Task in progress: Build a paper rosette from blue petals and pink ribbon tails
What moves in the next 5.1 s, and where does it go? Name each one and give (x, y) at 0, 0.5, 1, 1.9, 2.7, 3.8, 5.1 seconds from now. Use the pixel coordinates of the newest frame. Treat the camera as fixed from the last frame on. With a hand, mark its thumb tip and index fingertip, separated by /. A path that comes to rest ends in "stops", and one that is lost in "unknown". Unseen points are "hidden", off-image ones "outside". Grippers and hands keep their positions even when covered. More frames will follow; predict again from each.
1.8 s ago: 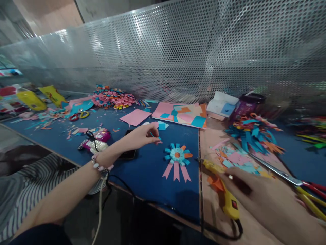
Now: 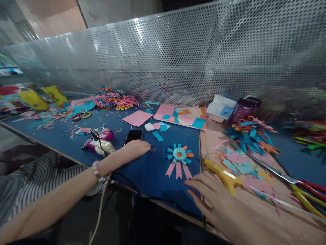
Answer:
thin pink paper strip: (131, 127) (131, 127) (141, 132) (186, 160) (186, 179) (182, 199) (189, 184)
left hand: (147, 150)/(152, 151) (136, 123)/(134, 120) unknown
right hand: (195, 187)/(184, 186) (203, 200)/(201, 213) unknown

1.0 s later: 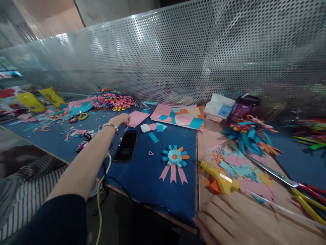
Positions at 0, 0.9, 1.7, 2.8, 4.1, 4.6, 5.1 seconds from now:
thin pink paper strip: (135, 135) (174, 165) (173, 187) (170, 207) (179, 190) (181, 184) (190, 189)
black smartphone: hidden hidden hidden hidden (82, 128) (79, 125) (102, 131)

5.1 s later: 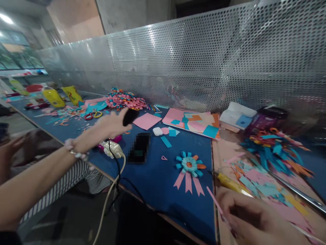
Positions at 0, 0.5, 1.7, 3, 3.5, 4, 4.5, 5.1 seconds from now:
thin pink paper strip: (218, 206) (216, 214) (233, 217) (227, 203) (225, 198) (223, 198) (222, 189) (220, 181)
black smartphone: (118, 131) (143, 140) (143, 147) stops
right hand: (221, 211)/(228, 224) (215, 219)/(225, 230) (245, 231)/(243, 228) (232, 207)/(229, 208) (229, 200)/(228, 205) (228, 193)/(224, 195) (229, 185)/(224, 188) (229, 187)/(222, 176)

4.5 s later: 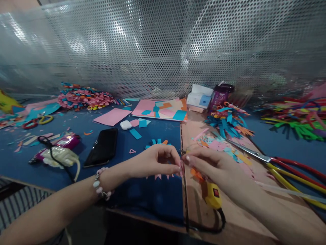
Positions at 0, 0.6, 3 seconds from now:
thin pink paper strip: (182, 165) (179, 158) (184, 159)
left hand: (182, 171)/(180, 167) (178, 156)/(175, 154) (181, 164)/(179, 161)
right hand: (186, 159)/(184, 163) (185, 161)/(182, 152) (199, 164)/(187, 156)

